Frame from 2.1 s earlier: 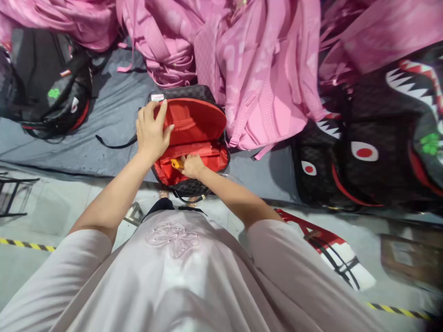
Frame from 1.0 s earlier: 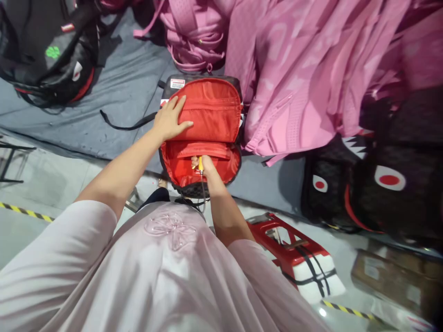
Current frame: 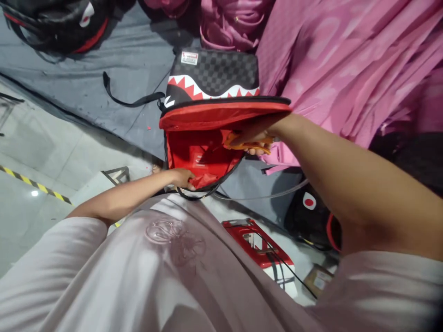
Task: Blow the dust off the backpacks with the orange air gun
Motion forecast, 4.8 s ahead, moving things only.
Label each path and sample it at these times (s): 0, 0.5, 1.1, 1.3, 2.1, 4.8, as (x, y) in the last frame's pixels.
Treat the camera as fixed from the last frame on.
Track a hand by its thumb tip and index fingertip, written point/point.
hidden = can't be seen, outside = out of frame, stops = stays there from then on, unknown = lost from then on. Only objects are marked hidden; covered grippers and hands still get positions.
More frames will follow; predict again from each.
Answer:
orange air gun: (239, 141) (244, 155) (232, 170) (217, 185) (248, 194) hidden
black checkered shark backpack: (211, 120) (214, 120) (206, 126) (208, 127) (221, 121) hidden
left hand: (190, 188)/(190, 185) (194, 199)/(196, 197) (187, 140)/(170, 114) (184, 104)/(172, 109) (209, 85)/(195, 95) unknown
right hand: (238, 132)/(240, 133) (240, 155)/(246, 152) (226, 178)/(238, 180) (218, 192)/(224, 186) (246, 201)/(256, 203) unknown

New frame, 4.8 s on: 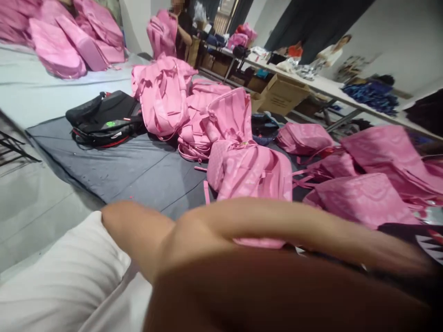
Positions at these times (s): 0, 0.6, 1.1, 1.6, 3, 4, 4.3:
orange air gun: hidden hidden (166, 222) (178, 236) (169, 186) (193, 221) (216, 234)
black checkered shark backpack: (105, 118) (101, 108) (92, 145) (154, 186) (157, 184) (160, 185) (161, 185)

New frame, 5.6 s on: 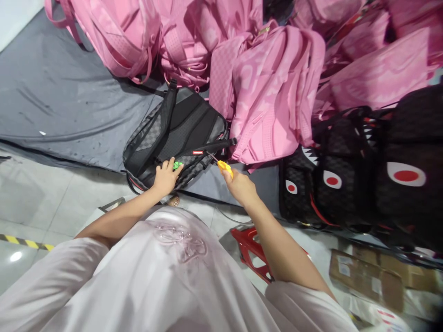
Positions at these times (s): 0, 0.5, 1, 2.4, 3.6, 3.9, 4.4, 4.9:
orange air gun: (225, 168) (225, 170) (224, 173) (205, 205) (193, 187) (193, 190) (193, 198) (166, 229)
black checkered shark backpack: (176, 140) (174, 140) (179, 133) (185, 138) (187, 137) (186, 135) (181, 135) (179, 136)
left hand: (176, 176)/(182, 166) (181, 172)/(184, 165) (204, 150)/(205, 150) (155, 144)/(156, 140) (148, 143)/(164, 153) (144, 140)/(163, 151) (140, 140)/(159, 154) (144, 143)/(162, 156)
right hand: (222, 171)/(227, 176) (223, 172)/(227, 176) (223, 175)/(224, 179) (206, 206)/(207, 212) (187, 190)/(193, 195) (189, 194)/(193, 199) (190, 202)/(192, 206) (164, 233)/(165, 238)

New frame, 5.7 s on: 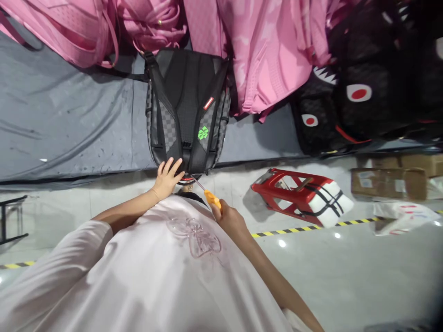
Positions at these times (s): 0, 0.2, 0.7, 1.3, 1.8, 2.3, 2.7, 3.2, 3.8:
orange air gun: (212, 199) (210, 194) (214, 195) (212, 192) (209, 196) (211, 195) (212, 194) (221, 197) (218, 180)
left hand: (177, 180)/(185, 175) (179, 180)/(186, 176) (181, 179)/(188, 175) (179, 178)/(183, 170) (182, 174)/(191, 159) (184, 177)/(186, 175) (184, 178)/(188, 176) (180, 179)/(182, 178) (182, 181)/(181, 180)
right hand: (210, 205)/(214, 209) (210, 200)/(215, 203) (215, 199)/(220, 202) (211, 197)/(217, 200) (208, 199)/(214, 201) (210, 198)/(215, 201) (211, 197)/(216, 200) (223, 201)/(228, 203) (218, 185)/(226, 183)

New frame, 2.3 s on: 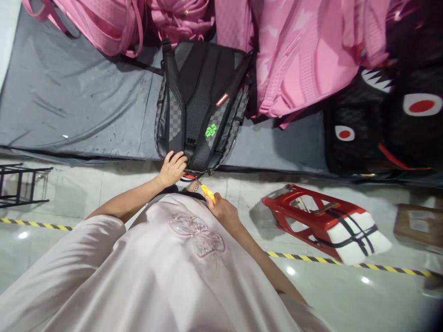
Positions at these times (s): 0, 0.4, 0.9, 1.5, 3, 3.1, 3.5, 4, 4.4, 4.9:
orange air gun: (208, 194) (209, 193) (217, 197) (217, 179) (222, 177) (222, 176) (220, 171) (217, 163) (215, 158) (213, 156)
black checkered shark backpack: (202, 108) (203, 108) (202, 105) (193, 107) (196, 116) (195, 118) (195, 117) (198, 117) (201, 119) (201, 122)
left hand: (184, 171)/(187, 169) (183, 172)/(189, 170) (180, 173)/(183, 172) (181, 174)/(180, 173) (191, 171)/(187, 176) (190, 171)/(187, 178) (190, 171)/(189, 178) (191, 170)/(188, 176) (192, 167)/(186, 175) (194, 167)/(187, 174)
right hand: (206, 197)/(212, 201) (207, 196)/(213, 201) (218, 202)/(223, 205) (215, 184)/(225, 184) (221, 181)/(230, 186) unknown

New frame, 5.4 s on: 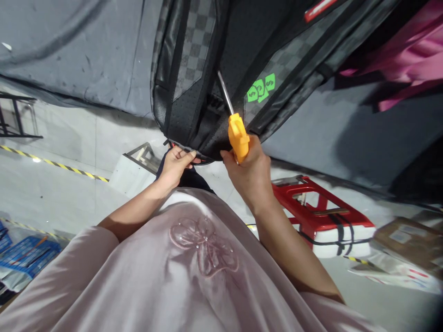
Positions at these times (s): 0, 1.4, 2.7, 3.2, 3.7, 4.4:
orange air gun: (238, 137) (239, 136) hidden (263, 213) (230, 215) (221, 214)
left hand: (201, 150)/(187, 157) (201, 150)/(190, 154) (153, 185)/(165, 180) (15, 160)/(91, 149) (42, 191)/(105, 165) (74, 181)/(102, 151)
right hand: (224, 152)/(233, 141) (226, 151)/(232, 140) (279, 220)/(274, 216) (227, 229)/(233, 216) (205, 231)/(212, 219) (194, 228)/(204, 217)

